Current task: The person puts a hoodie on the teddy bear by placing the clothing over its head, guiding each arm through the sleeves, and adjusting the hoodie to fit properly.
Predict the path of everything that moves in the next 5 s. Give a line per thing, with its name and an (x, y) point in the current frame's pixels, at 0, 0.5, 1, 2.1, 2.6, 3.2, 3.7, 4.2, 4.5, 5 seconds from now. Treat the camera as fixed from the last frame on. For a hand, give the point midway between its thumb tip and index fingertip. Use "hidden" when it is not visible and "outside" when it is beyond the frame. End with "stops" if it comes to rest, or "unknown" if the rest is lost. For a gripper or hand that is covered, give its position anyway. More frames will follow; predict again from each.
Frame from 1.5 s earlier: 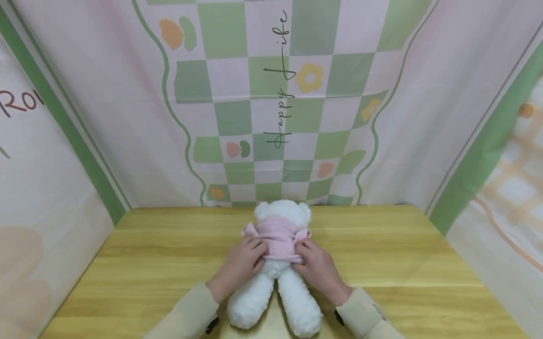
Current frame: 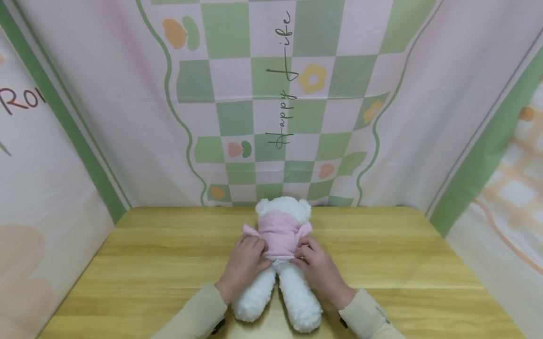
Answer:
small pink hoodie: (278, 236) (281, 237) (280, 232) (279, 238) (280, 231) (278, 231) (276, 228) (275, 224) (273, 225) (269, 233)
left hand: (279, 255) (283, 251) (284, 253) (280, 258) (295, 254) (288, 247) (286, 249) (280, 246) (279, 246) (276, 258)
right hand: (304, 261) (307, 266) (304, 251) (309, 258) (310, 246) (309, 247) (314, 243) (313, 237) (313, 229) (303, 228)

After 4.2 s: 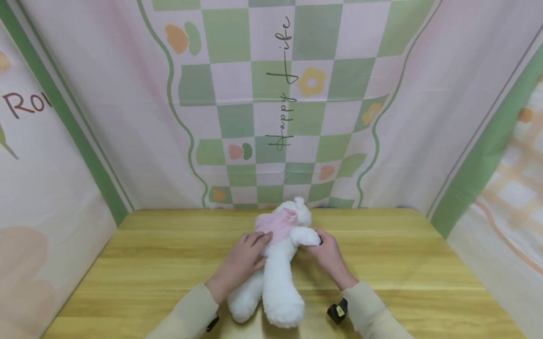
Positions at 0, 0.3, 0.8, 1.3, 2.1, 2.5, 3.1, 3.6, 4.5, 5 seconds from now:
white teddy bear: (278, 256) (281, 257) (284, 260) (282, 261) (278, 262) (275, 263) (270, 263) stops
small pink hoodie: (276, 225) (274, 226) (270, 234) (267, 235) (290, 234) (288, 235) (275, 233) (269, 235) stops
left hand: (281, 246) (279, 246) (277, 258) (275, 252) (274, 250) (271, 251) (261, 231) (258, 243) (264, 245) (264, 247)
right hand: (313, 238) (313, 230) (303, 229) (300, 230) (302, 260) (301, 259) (295, 252) (295, 247) (293, 251) (292, 255)

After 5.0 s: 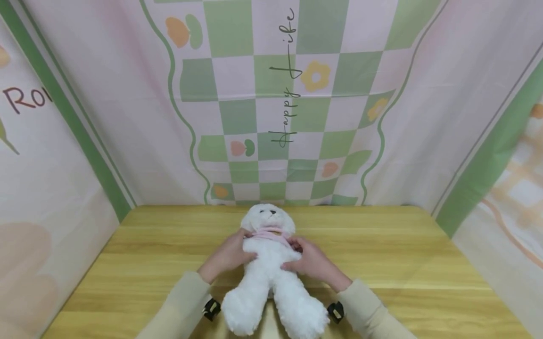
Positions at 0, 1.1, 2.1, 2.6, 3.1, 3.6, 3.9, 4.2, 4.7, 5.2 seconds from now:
small pink hoodie: (271, 234) (273, 236) (271, 234) (273, 235) (277, 244) (281, 244) (280, 244) (281, 244) (280, 242) (273, 234)
left hand: (266, 246) (269, 243) (285, 265) (286, 264) (284, 261) (280, 257) (278, 257) (277, 256) (274, 253) (278, 253)
right hand: (294, 253) (303, 242) (296, 241) (300, 245) (303, 260) (305, 263) (309, 265) (313, 261) (310, 257) (289, 246)

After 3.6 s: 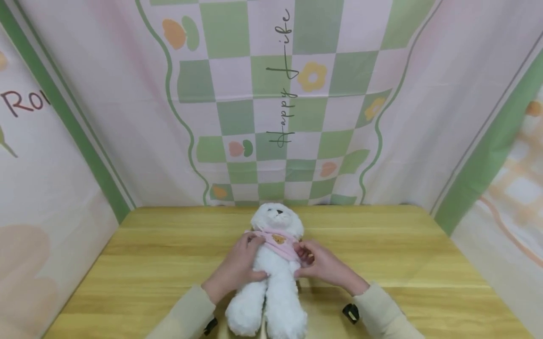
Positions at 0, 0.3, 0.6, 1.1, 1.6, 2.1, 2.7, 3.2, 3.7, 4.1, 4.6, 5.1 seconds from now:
small pink hoodie: (279, 244) (278, 244) (279, 243) (279, 242) (272, 234) (270, 239) (273, 242) (273, 246) (272, 242) (272, 243) (277, 248) (273, 248)
left hand: (278, 257) (276, 257) (276, 256) (272, 253) (277, 252) (282, 255) (279, 247) (267, 251) (260, 248) (264, 251) (288, 268) (280, 258)
right hand: (304, 262) (307, 264) (311, 260) (309, 256) (288, 246) (285, 244) (289, 251) (288, 263) (304, 254) (310, 248) (314, 249) (318, 262)

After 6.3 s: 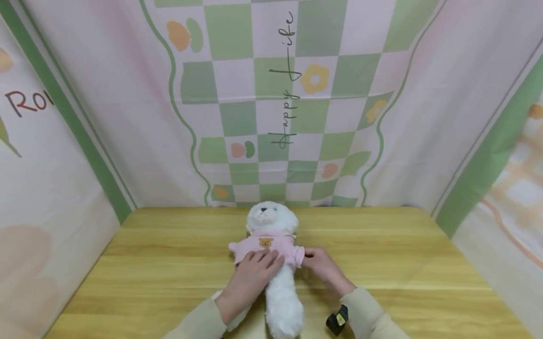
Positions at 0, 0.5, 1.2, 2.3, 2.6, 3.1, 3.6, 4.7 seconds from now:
left hand: (288, 265) (286, 265) (288, 262) (291, 256) (291, 257) (288, 258) (290, 252) (291, 259)
right hand: (305, 258) (317, 251) (310, 246) (315, 237) (313, 233) (319, 230) (295, 254) (299, 255)

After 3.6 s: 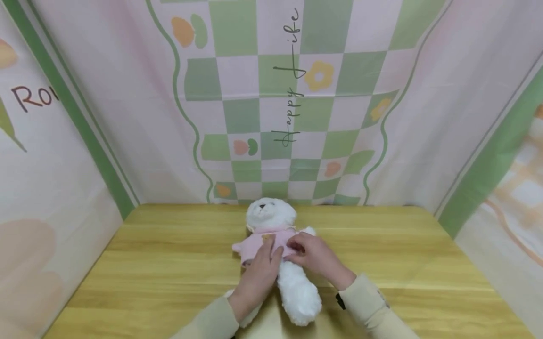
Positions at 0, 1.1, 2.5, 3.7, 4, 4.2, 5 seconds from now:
white teddy bear: (274, 258) (275, 256) (282, 255) (282, 256) (282, 256) (284, 256) (287, 255)
small pink hoodie: (270, 245) (271, 242) (276, 242) (275, 242) (276, 242) (276, 241) (279, 239)
left hand: (293, 250) (293, 257) (262, 240) (261, 246) (265, 245) (267, 243) (269, 235)
right hand: (298, 252) (301, 254) (295, 249) (291, 248) (292, 246) (285, 247) (296, 249)

